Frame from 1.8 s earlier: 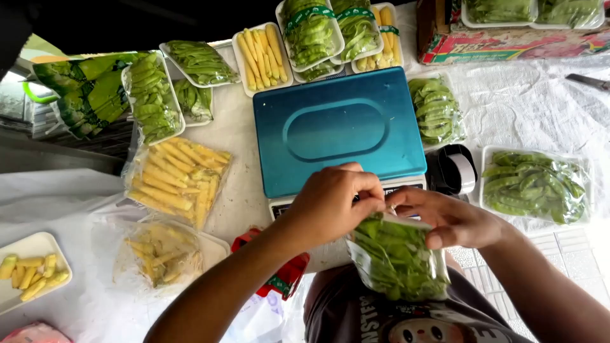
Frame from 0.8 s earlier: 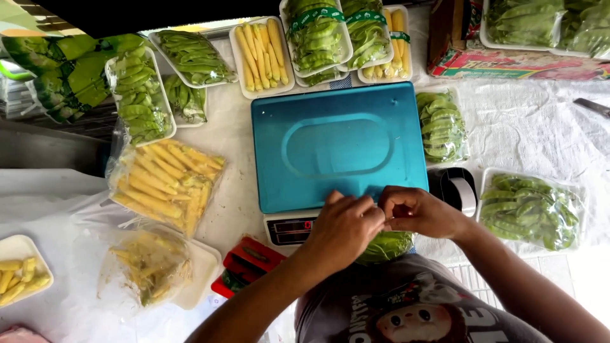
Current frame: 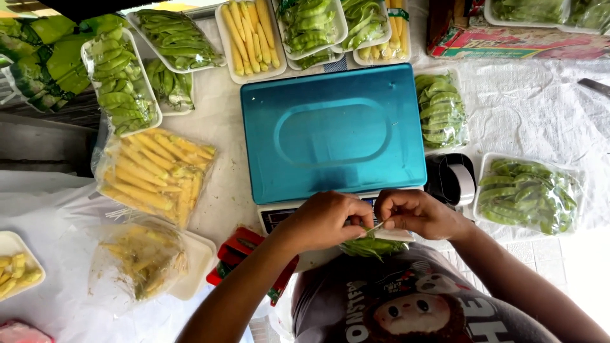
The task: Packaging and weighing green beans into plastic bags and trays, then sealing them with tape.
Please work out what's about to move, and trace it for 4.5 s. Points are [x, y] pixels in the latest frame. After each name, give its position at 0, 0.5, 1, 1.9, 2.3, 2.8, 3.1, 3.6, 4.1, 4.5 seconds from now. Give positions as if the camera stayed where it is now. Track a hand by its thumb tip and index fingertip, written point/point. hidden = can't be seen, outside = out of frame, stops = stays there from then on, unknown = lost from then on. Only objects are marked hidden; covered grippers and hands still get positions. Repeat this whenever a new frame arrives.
white tray of green pea pods in a clear plastic bag: [376, 243] [377, 245] [379, 245] [375, 242] [372, 243] [373, 246] [375, 247] [378, 248] [388, 242] [391, 242]
left hand: [363, 234]/[367, 229] [364, 239]/[368, 236] [371, 239]/[372, 234] [368, 232]/[368, 229] [364, 238]/[364, 234] [366, 234]/[360, 227] [369, 238]/[367, 231] [377, 244]/[379, 240] [381, 250]/[381, 234] [387, 251]/[386, 237]
right hand: [382, 224]/[381, 223] [382, 240]/[383, 235] [386, 233]/[379, 227] [392, 227]/[371, 224] [378, 220]/[377, 224] [389, 226]/[372, 222] [406, 236]/[380, 235] [387, 234]/[382, 235] [387, 220]/[390, 219] [410, 240]/[386, 223]

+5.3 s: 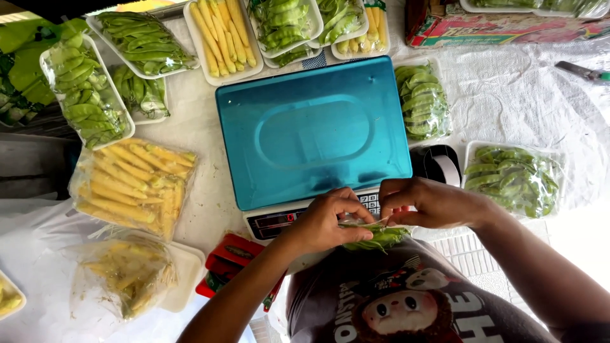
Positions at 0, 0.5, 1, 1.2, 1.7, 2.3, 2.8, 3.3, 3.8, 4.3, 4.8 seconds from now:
white tray of green pea pods in a clear plastic bag: [377, 236] [382, 235] [372, 216] [370, 215] [367, 237] [372, 257] [381, 263] [382, 262] [384, 259] [384, 259] [378, 258]
left hand: [373, 237]/[369, 224] [373, 244]/[372, 232] [364, 205]/[367, 201] [367, 195]/[366, 192] [354, 190]/[353, 174] [344, 196]/[363, 187] [345, 203]/[364, 180] [357, 223]/[369, 196] [361, 221]/[368, 195] [368, 225]/[380, 217] [348, 223]/[365, 208]
right hand: [388, 222]/[378, 219] [388, 214]/[366, 201] [399, 189]/[376, 173] [395, 186]/[374, 176] [378, 158]/[359, 166] [388, 186]/[363, 196] [391, 226]/[365, 230] [401, 233]/[392, 226] [402, 224]/[394, 223] [401, 219]/[392, 218] [380, 214]/[378, 219]

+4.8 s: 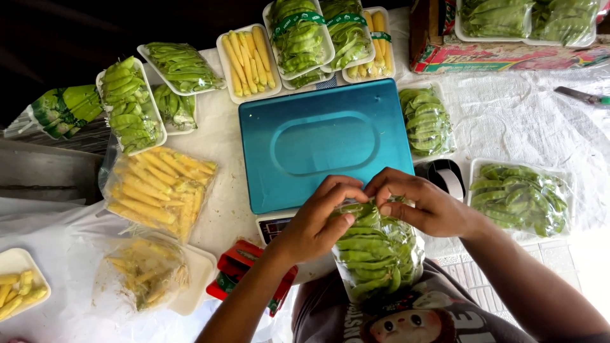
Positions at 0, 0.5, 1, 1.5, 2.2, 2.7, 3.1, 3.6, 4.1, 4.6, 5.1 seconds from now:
left hand: [350, 214]/[366, 202] [363, 215]/[359, 215] [375, 213]/[370, 210] [361, 200]/[359, 199] [371, 199]/[369, 197] [386, 202]/[390, 198] [384, 200]/[386, 196] [381, 188]/[376, 188] [377, 188]/[371, 187] [375, 191]/[371, 190] [376, 198]/[370, 201]
right hand: [380, 208]/[379, 214] [381, 202]/[373, 210] [378, 208]/[377, 221] [390, 193]/[376, 201] [392, 208]/[386, 217] [389, 215]/[391, 211] [397, 233]/[386, 224] [394, 202]/[398, 211] [390, 199]/[398, 207] [390, 209]/[398, 200] [387, 208]/[372, 207]

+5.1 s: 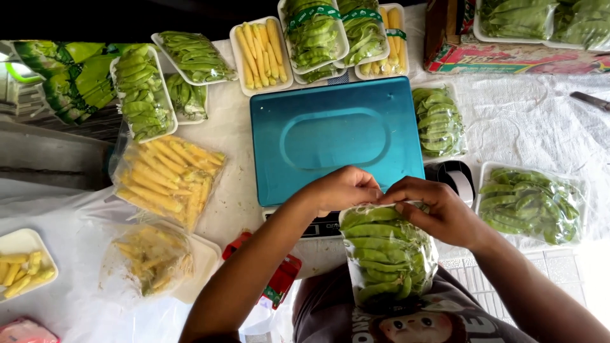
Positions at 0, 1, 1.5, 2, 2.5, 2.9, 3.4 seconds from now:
white tray of green pea pods in a clear plastic bag: [387, 253] [391, 257] [388, 262] [386, 261] [387, 264] [389, 266] [386, 262]
left hand: [384, 195]/[378, 198] [369, 201]/[363, 202] [369, 205]/[363, 204] [364, 199]/[359, 203] [364, 213]/[364, 215] [368, 222]/[371, 221] [334, 221]/[359, 215]
right hand: [397, 206]/[381, 204] [401, 213]/[385, 212] [400, 218]/[383, 217] [399, 214]/[383, 214] [400, 217]/[384, 215] [405, 214]/[387, 217] [403, 196]/[378, 209]

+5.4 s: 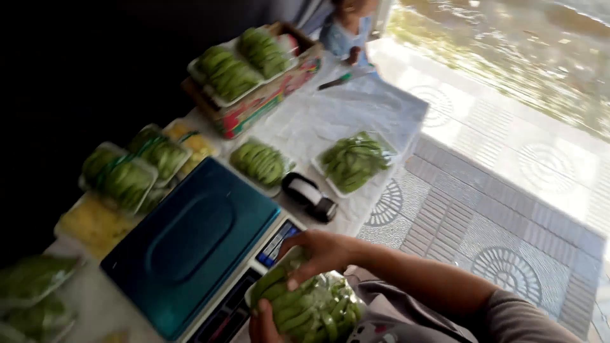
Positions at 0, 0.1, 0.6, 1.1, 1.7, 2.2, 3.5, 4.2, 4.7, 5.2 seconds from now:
white tray of green pea pods in a clear plastic bag: [305, 303] [298, 303] [249, 317] [231, 304] [202, 244] [200, 234] [195, 238] [205, 234] [217, 229] [210, 221]
left hand: [263, 304]/[263, 296] [255, 303]/[261, 296] [211, 335]/[217, 313] [168, 303]/[188, 286] [144, 247]/[164, 257] [153, 271]/[166, 279] outside [171, 279]/[179, 273] [206, 280]/[208, 274] [245, 265]/[231, 257]
right hand: [291, 282]/[280, 262] [271, 270]/[266, 265] [248, 302]/[213, 281] [205, 281]/[189, 255] [233, 230]/[230, 226] [210, 193]/[201, 197] [240, 177]/[231, 180] [230, 201]/[226, 193] [239, 183]/[228, 179] [212, 175]/[200, 173]

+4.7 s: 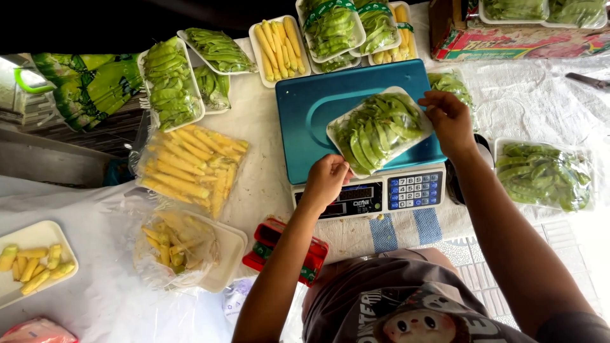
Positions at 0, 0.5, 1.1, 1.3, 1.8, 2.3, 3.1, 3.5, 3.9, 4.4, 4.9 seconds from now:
white tray of green pea pods in a clear plastic bag: [379, 131] [381, 120] [383, 116] [383, 115] [384, 115] [384, 116] [384, 116] [385, 117] [385, 116] [385, 121] [379, 113]
left hand: [346, 165]/[345, 161] [390, 180]/[374, 163] [373, 144]/[368, 142] [370, 143]/[366, 144] [366, 140]/[363, 139] [372, 145]/[367, 141] [364, 141]/[362, 141] [363, 140]/[362, 141] [366, 142]/[362, 144] [368, 150]/[367, 147] [346, 138]/[342, 133]
right hand: [430, 108]/[424, 95] [415, 81]/[407, 71] [377, 144]/[379, 133] [374, 144]/[376, 135] [377, 146]/[376, 134] [378, 147]/[379, 136] [377, 148]/[374, 141] [378, 149]/[373, 141] [378, 148]/[374, 140] [389, 155]/[401, 136] [397, 155]/[405, 130]

